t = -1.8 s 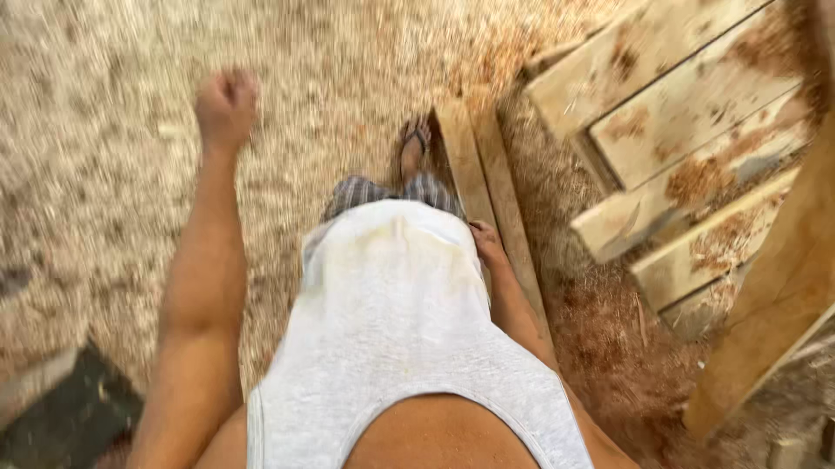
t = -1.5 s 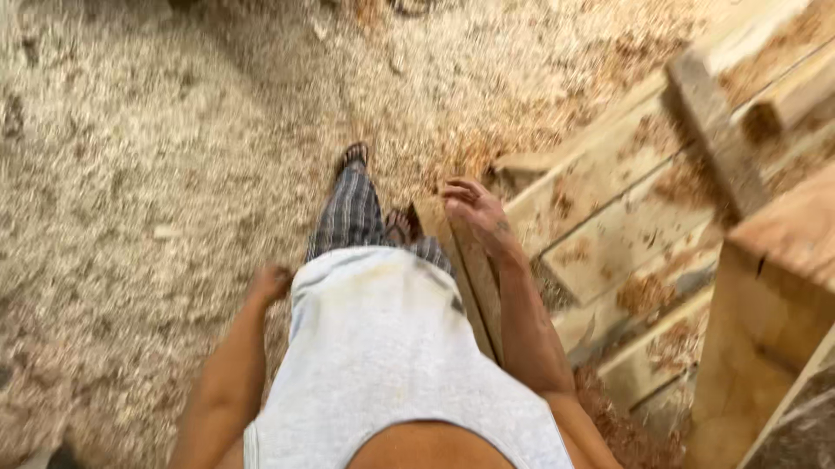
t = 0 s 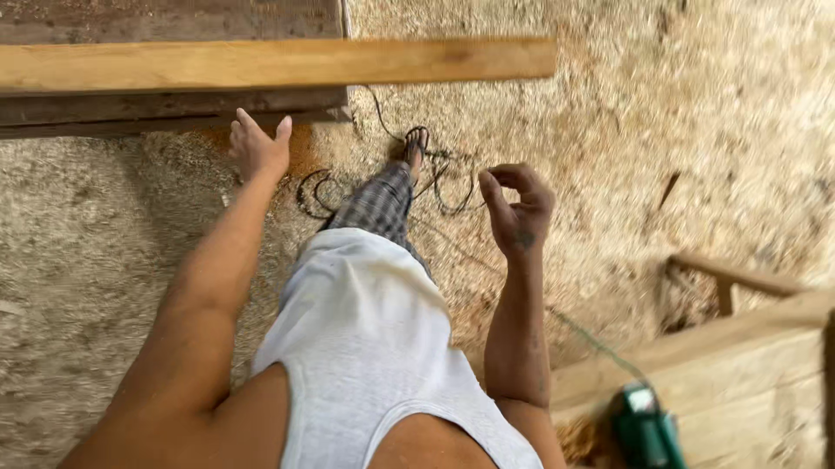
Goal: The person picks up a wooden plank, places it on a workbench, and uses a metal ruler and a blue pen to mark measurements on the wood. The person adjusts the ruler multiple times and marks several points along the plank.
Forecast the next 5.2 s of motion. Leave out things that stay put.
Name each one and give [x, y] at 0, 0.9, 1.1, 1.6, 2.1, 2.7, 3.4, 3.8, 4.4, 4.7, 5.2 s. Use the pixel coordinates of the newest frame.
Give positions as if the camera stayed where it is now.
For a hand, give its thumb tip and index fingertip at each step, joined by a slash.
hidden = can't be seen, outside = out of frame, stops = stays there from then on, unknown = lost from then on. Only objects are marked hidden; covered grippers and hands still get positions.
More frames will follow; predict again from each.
long wooden plank: [274, 65] [291, 59] [323, 10] [275, 16] [328, 64] [491, 416] [491, 416] [537, 287] outside outside outside
short wooden plank with angled end: [518, 458] [518, 458] [518, 458] [518, 458] [518, 458] [518, 458] [522, 468] [521, 422] [495, 261] [462, 192] [453, 103]
left hand: [288, 123]/[236, 111] [318, 74]/[271, 95] [365, 120]/[346, 147] [556, 195]/[566, 199] [583, 200]/[587, 202] [563, 434]/[587, 466] [566, 459]/outside [572, 395]/[555, 396] [564, 231]/[552, 244] [546, 163]/[521, 185] [551, 77]/[501, 125]
right hand: [483, 176]/[488, 174] [519, 75]/[493, 31] [513, 41]/outside [490, 49]/[457, 9] [470, 34]/outside [562, 102]/[556, 75] [581, 109]/[576, 79] [517, 61]/outside [506, 37]/[462, 7] [504, 24]/[477, 22] [457, 33]/[446, 37]

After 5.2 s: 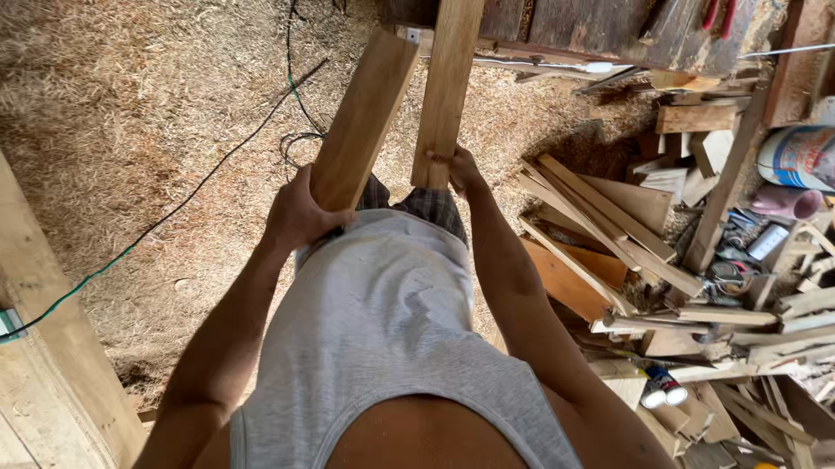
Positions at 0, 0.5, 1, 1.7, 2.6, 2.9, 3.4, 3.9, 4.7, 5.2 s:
long wooden plank: [447, 85] [465, 63] [463, 55] [457, 54] [457, 61] [458, 66] [458, 71] stops
short wooden plank with angled end: [359, 130] [420, 175] [423, 186] [431, 169] [431, 167] [433, 170] [433, 177] stops
left hand: [356, 217]/[322, 170] [429, 265]/[368, 231] [439, 262]/[390, 235] [422, 137]/[408, 121] [429, 118]/[421, 112] [429, 119]/[423, 113] [426, 122]/[417, 116] [427, 134]/[415, 128] [421, 153]/[408, 146] [421, 155]/[405, 153]
right hand: [430, 153]/[432, 145] [445, 147]/[435, 148] [452, 147]/[441, 148] [445, 148]/[442, 143] [444, 144]/[443, 138] stops

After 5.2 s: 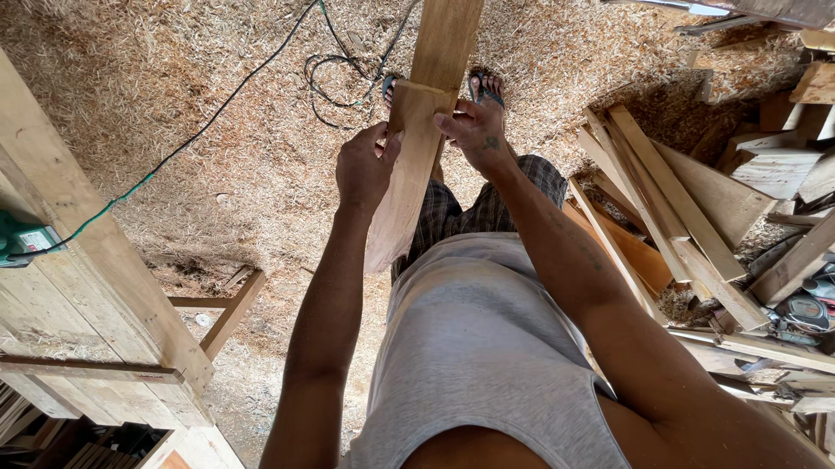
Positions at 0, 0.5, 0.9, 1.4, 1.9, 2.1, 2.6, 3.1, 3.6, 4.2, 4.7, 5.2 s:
long wooden plank: [445, 43] [445, 46] [451, 30] [457, 5] outside outside outside outside [486, 20] [491, 43] [491, 37] [500, 9]
short wooden plank with angled end: [410, 176] [414, 169] [409, 155] [410, 167] [411, 166] [409, 164] [369, 181] [378, 291] [346, 238] [256, 190] [252, 211] [266, 210]
left hand: [403, 135]/[389, 126] [417, 152]/[380, 126] [433, 215]/[363, 173] [423, 239]/[369, 206] [425, 238]/[370, 205] [424, 240]/[368, 210] [398, 249]/[344, 228] [399, 284]/[402, 297] [371, 257]/[361, 267] [283, 217]/[274, 228] [275, 227]/[266, 241] [288, 226]/[286, 237]
right hand: [437, 114]/[442, 109] [436, 116]/[442, 108] [438, 114]/[443, 106] [440, 117]/[449, 90] [437, 115]/[449, 82] [453, 101]/[451, 82] [436, 117]/[446, 81] [468, 123]/[466, 105] [466, 123]/[468, 121] [472, 102]/[488, 106] [446, 156]/[473, 135] [483, 171]/[495, 137]

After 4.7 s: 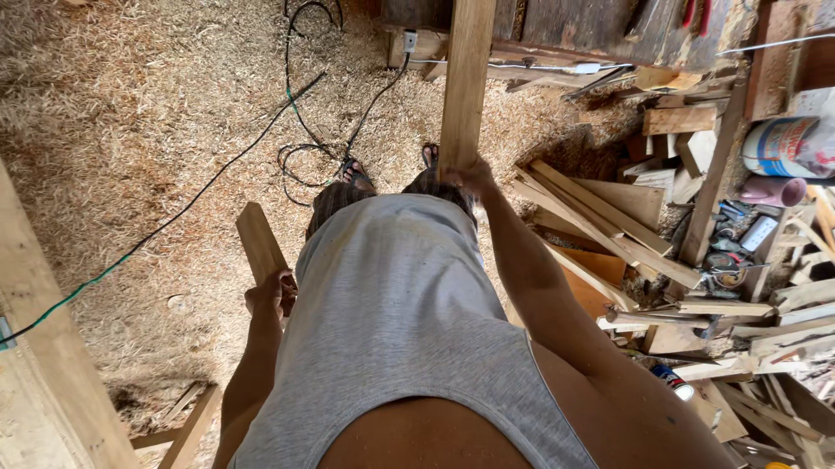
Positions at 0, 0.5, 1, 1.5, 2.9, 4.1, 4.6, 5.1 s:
long wooden plank: [466, 85] [469, 66] [464, 79] [462, 87] [465, 60] [445, 55] [444, 50] [445, 44]
short wooden plank with angled end: [265, 254] [280, 252] [305, 251] [309, 247] stops
left hand: [289, 268]/[279, 284] [303, 264]/[299, 278] [327, 268]/[322, 288] [328, 265]/[319, 286] [335, 267]/[331, 286] [334, 267]/[317, 293] [333, 264]/[323, 289] [334, 266]/[329, 289]
right hand: [444, 175]/[458, 162] [476, 181]/[476, 160] [457, 91]/[461, 95] [456, 193]/[451, 179] [455, 138]/[455, 136] [429, 148]/[445, 143] [420, 146]/[434, 148] [419, 134]/[426, 149]

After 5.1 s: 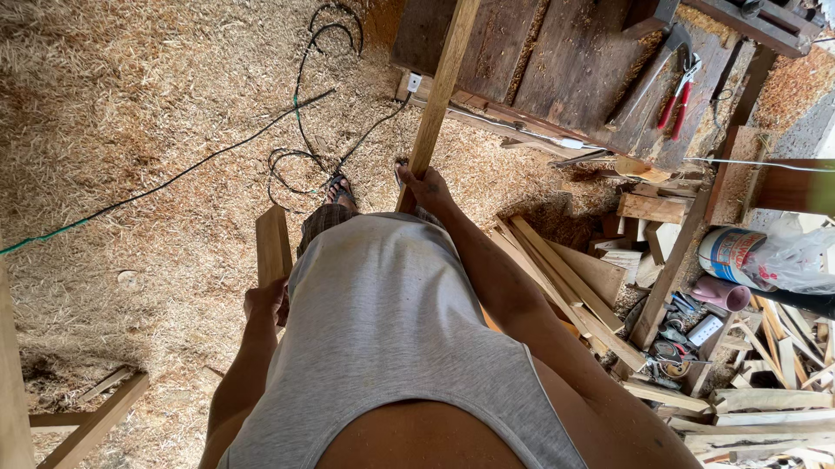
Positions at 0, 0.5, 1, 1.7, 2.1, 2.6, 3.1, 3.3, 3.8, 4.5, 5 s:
long wooden plank: [441, 94] [448, 68] [449, 27] [424, 41] [409, 77] [412, 77] [421, 55] [427, 66] [437, 58] [446, 63] [438, 81]
short wooden plank with angled end: [274, 255] [274, 255] [280, 262] [252, 267] [239, 213] [258, 239] [271, 223] [301, 187] [375, 169] [396, 163] [391, 149]
left hand: [289, 276]/[278, 299] [292, 275]/[289, 295] [294, 279]/[286, 304] [269, 275]/[260, 295] [260, 247]/[240, 257] [275, 274]/[267, 285] [275, 268]/[273, 248] [290, 234]/[312, 227] [348, 209]/[375, 202] [367, 209]/[392, 189] [381, 194]/[386, 173]
right hand: [399, 169]/[404, 184] [406, 189]/[404, 186] [390, 171]/[429, 160] [381, 143]/[408, 140] [408, 190]/[413, 185] [398, 176]/[426, 168] [367, 138]/[413, 125] [383, 142]/[424, 131] [384, 116]/[445, 112] [401, 105]/[457, 99] [404, 104]/[435, 97]

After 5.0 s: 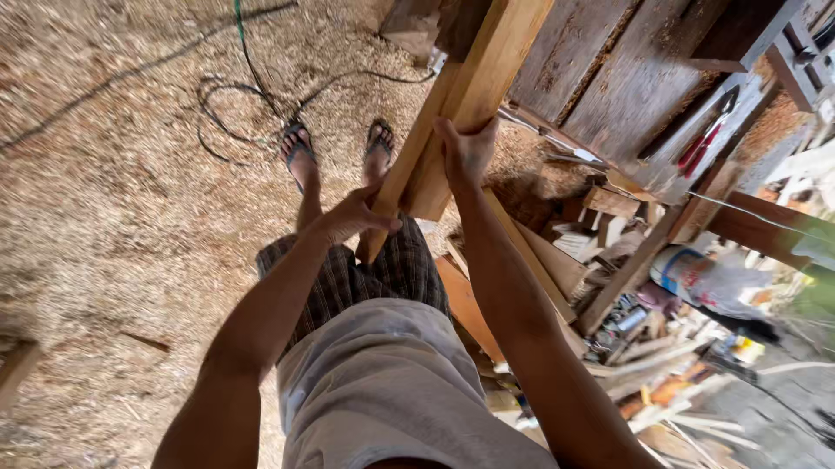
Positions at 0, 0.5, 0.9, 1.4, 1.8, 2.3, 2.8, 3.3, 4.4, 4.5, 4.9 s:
long wooden plank: [483, 89] [479, 122] [473, 116] [489, 64] [506, 37] [512, 19] [522, 16] [523, 12] [519, 21] [519, 20] [509, 28]
short wooden plank with angled end: [407, 163] [435, 173] [434, 168] [405, 171] [410, 200] [410, 180] [415, 187] [416, 185] [416, 185] [416, 183] [408, 175]
left hand: [397, 228]/[394, 185] [428, 255]/[412, 191] [434, 253]/[409, 179] [399, 128]/[422, 141] [418, 131]/[431, 148] [427, 128]/[440, 158] [432, 127]/[453, 153] [433, 127]/[453, 152] [431, 124]/[453, 148] [430, 124]/[452, 149] [430, 124]/[434, 147]
right hand: [441, 121]/[476, 109] [479, 145]/[472, 113] [464, 140]/[463, 112] [439, 119]/[473, 115] [433, 118]/[498, 112] [434, 113]/[490, 114] [434, 114]/[490, 118] [436, 112]/[493, 120] [478, 106]/[505, 119] [476, 108]/[505, 121] [477, 101]/[502, 116]

